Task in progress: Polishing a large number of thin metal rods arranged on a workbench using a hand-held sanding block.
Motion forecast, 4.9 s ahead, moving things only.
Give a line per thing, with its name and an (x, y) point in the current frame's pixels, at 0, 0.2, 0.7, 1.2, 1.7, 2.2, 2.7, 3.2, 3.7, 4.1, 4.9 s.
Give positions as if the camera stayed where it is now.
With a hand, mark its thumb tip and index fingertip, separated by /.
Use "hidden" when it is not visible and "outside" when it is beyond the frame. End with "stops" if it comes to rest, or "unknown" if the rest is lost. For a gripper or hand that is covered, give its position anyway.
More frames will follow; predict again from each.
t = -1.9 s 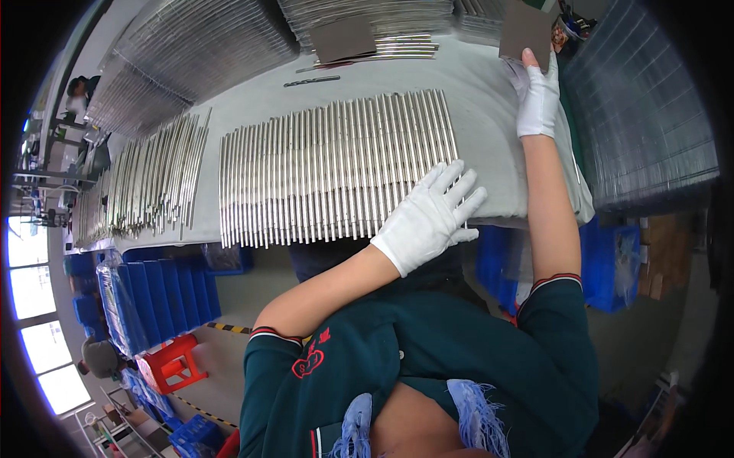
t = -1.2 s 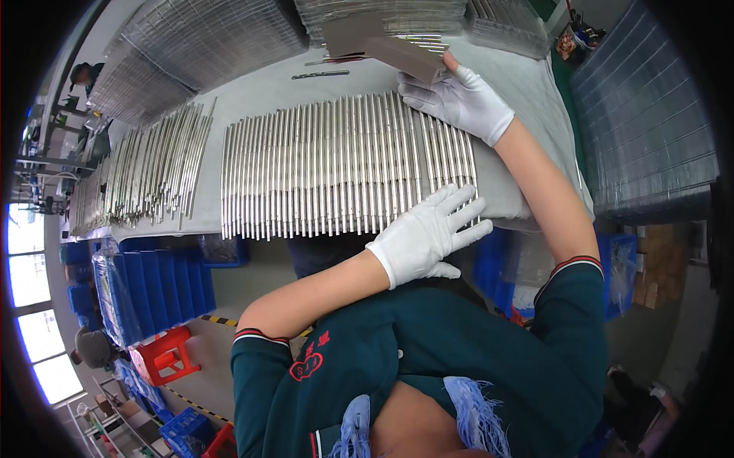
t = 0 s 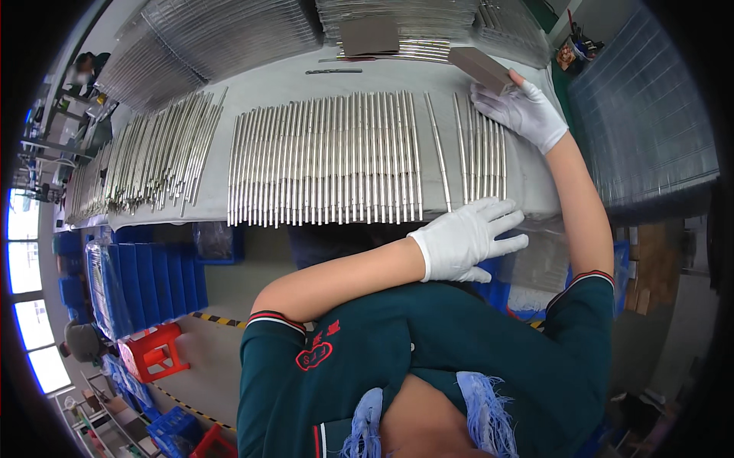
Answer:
brown sanding block: (479, 69) (482, 57) (364, 68) (433, 66) (370, 71) (457, 55) (303, 78) (369, 66) (316, 72) (394, 68) (273, 87)
row of thin metal rods: (358, 158) (356, 158) (354, 159) (364, 158) (357, 160) (353, 159) (339, 158) (364, 148) (340, 156) (366, 150) (334, 152)
left hand: (482, 276)/(522, 236) (462, 268)/(494, 214) (425, 253)/(441, 192) (467, 261)/(499, 208) (423, 264)/(449, 203) (461, 273)/(488, 219) (380, 248)/(372, 185) (422, 264)/(438, 205) (384, 259)/(385, 200) (423, 272)/(436, 216) (352, 236)/(331, 180)
right hand: (508, 70)/(477, 74) (514, 62)/(476, 66) (393, 56)/(364, 77) (465, 63)/(431, 73) (405, 63)/(378, 77) (489, 57)/(449, 66) (336, 56)/(311, 85) (402, 56)/(373, 76) (347, 61)/(324, 80) (425, 60)/(397, 75) (292, 70)/(277, 96)

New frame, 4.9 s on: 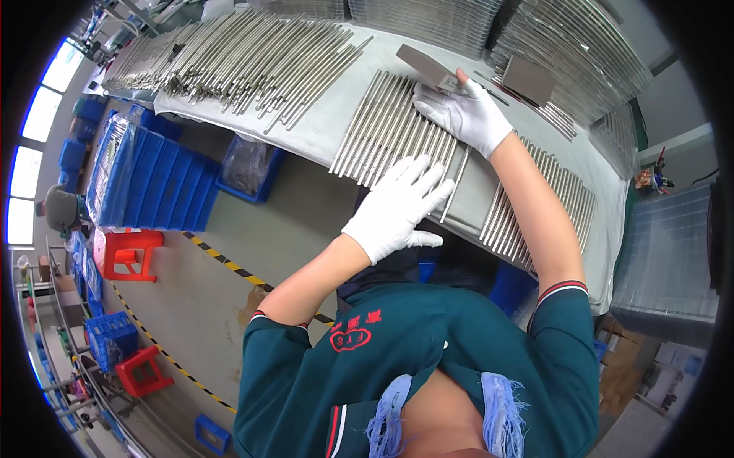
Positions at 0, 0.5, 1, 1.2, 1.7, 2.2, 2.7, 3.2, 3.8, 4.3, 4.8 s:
brown sanding block: (428, 68) (475, 91) (435, 73) (475, 90) (418, 50) (393, 57) (420, 66) (383, 55) (609, 145) (618, 167) (620, 173)
row of thin metal rods: (461, 160) (471, 164) (454, 156) (466, 161) (466, 170) (468, 170) (469, 171) (466, 171) (494, 183) (506, 190) (507, 188)
left hand: (436, 240)/(450, 183) (464, 270)/(495, 219) (438, 250)/(458, 194) (461, 274)/(489, 217) (402, 207)/(388, 140) (408, 226)/(409, 165) (422, 248)/(438, 189) (399, 224)/(401, 163) (386, 101)/(390, 87) (379, 83)/(399, 83) (387, 86)/(398, 81)
right hand: (459, 66)/(423, 77) (510, 98)/(475, 101) (469, 76)/(433, 83) (508, 96)/(472, 99) (463, 55)/(415, 68) (424, 52)/(391, 66) (454, 64)/(418, 77) (415, 51)/(382, 64) (622, 173)/(600, 151) (621, 187)/(611, 175) (614, 184)/(621, 182)

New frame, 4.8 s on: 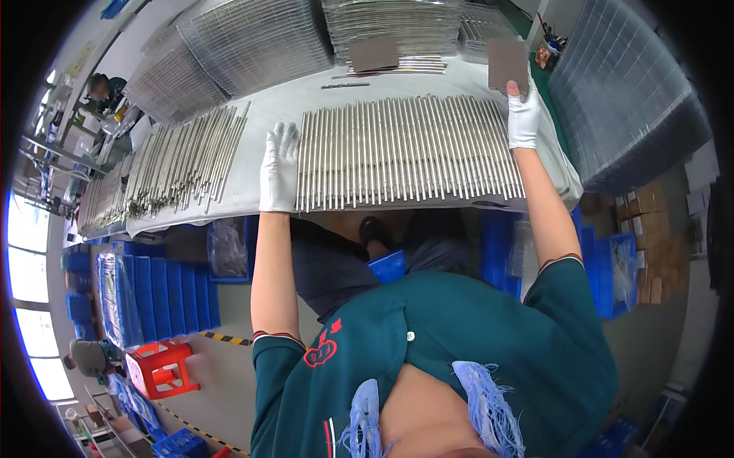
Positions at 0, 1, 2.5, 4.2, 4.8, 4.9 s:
brown sanding block: (508, 65) (477, 107) (482, 123) (377, 73) (327, 85) (317, 89)
left hand: (265, 134)/(281, 124) (444, 203)/(444, 170) (456, 220)/(454, 180) (448, 216)/(447, 179) (335, 155)/(309, 141) (338, 155)/(311, 143)
right hand: (507, 78)/(518, 72) (485, 123)/(494, 92) (488, 133)/(473, 102) (394, 65)/(379, 68) (341, 74)/(331, 80) (333, 78)/(322, 84)

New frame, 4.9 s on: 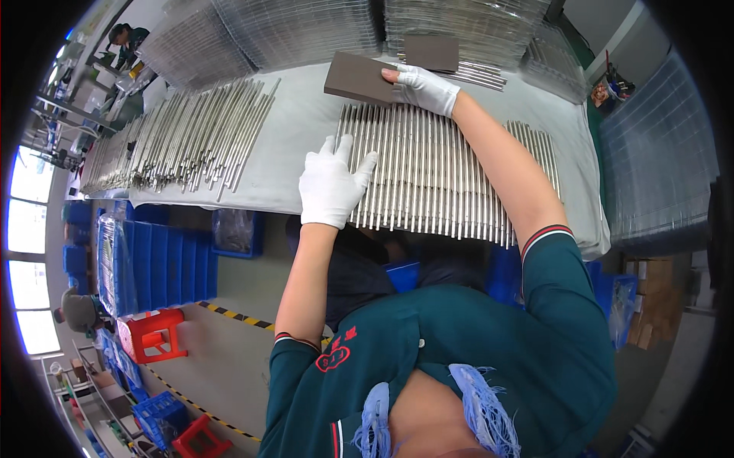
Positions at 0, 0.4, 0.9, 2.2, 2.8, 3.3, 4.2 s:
brown sanding block: (360, 78) (329, 79) (382, 42) (480, 91) (505, 92) (390, 74) (330, 75)
row of thin metal rods: (447, 172) (443, 171) (439, 172) (449, 175) (450, 174) (438, 170) (432, 169)
left hand: (374, 159)/(345, 138) (358, 153)/(341, 140) (306, 143)/(311, 133) (291, 140)/(311, 124) (292, 141)/(314, 124) (297, 140)/(323, 121) (315, 142)/(322, 117)
right hand: (382, 70)/(366, 73) (348, 68)/(335, 73) (410, 43)/(399, 36) (504, 82)/(488, 83) (525, 88)/(512, 85) (409, 63)/(399, 66) (349, 65)/(339, 73)

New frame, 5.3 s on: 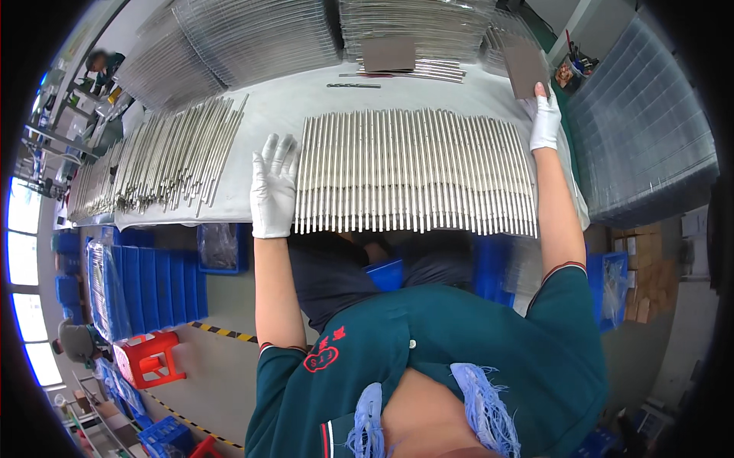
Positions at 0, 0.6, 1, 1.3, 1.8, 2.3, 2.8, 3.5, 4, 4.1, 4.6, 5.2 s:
brown sanding block: (526, 71) (499, 71) (495, 70) (519, 68) (520, 71) (530, 72) (529, 73) (525, 74) (526, 74) (525, 74) (522, 75) (526, 69)
row of thin metal rods: (417, 169) (419, 172) (417, 172) (412, 171) (409, 169) (413, 173) (401, 171) (407, 169) stops
left hand: (252, 153)/(277, 136) (248, 157)/(271, 139) (261, 151)/(281, 136) (261, 152)/(280, 135) (265, 152)/(283, 136) (374, 123)/(364, 96) (330, 123)/(318, 97) (341, 122)/(327, 86) (407, 130)/(398, 94) (381, 129)/(373, 93) (413, 130)/(403, 94) (428, 127)/(420, 89)
right hand: (538, 77)/(536, 73) (512, 82)/(521, 69) (506, 83)/(518, 69) (528, 80)/(537, 72) (530, 82)/(539, 74) (540, 84)/(546, 80) (539, 85)/(543, 82) (534, 82)/(540, 79) (536, 82)/(542, 81) (535, 83)/(541, 81) (533, 82)/(539, 79) (538, 80)/(542, 78)

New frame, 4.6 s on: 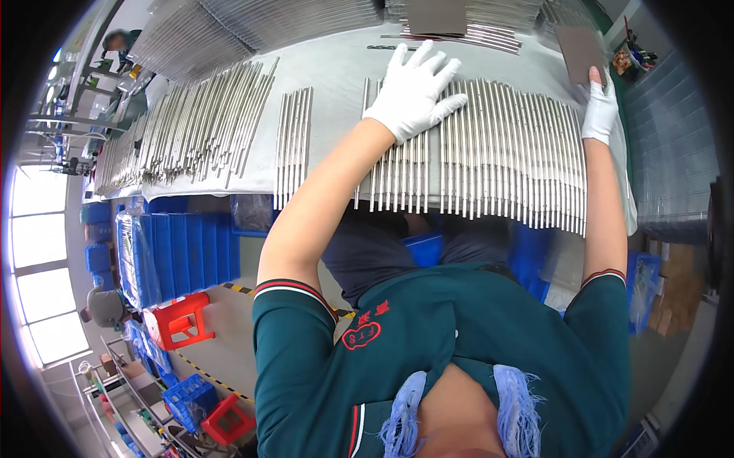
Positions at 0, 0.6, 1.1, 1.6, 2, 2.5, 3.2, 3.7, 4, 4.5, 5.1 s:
brown sanding block: (580, 55) (584, 48) (595, 55) (587, 55) (597, 64) (596, 67) (600, 66) (595, 58) (582, 47) stops
row of thin metal rods: (456, 147) (457, 148) (451, 158) (449, 159) (460, 163) (447, 158) (454, 148) (438, 145) (446, 140) (453, 146) (422, 145)
left hand: (464, 101)/(453, 60) (482, 100)/(473, 57) (506, 117)/(500, 76) (510, 119)/(502, 76) (517, 119)/(511, 79) (570, 143)/(574, 106) (572, 248)/(580, 173) (523, 263)/(531, 183) (509, 260)/(522, 184) (540, 270)/(567, 208) (530, 275)/(554, 210)
right hand: (592, 65)/(597, 62) (597, 63)/(599, 61) (607, 69)/(602, 67) (600, 64)/(597, 63) (609, 72)/(602, 67) (613, 70)/(600, 62) (615, 74)/(605, 66) (608, 71)/(599, 65) (597, 64)/(589, 59) (597, 65)/(588, 58) (602, 67)/(593, 65)

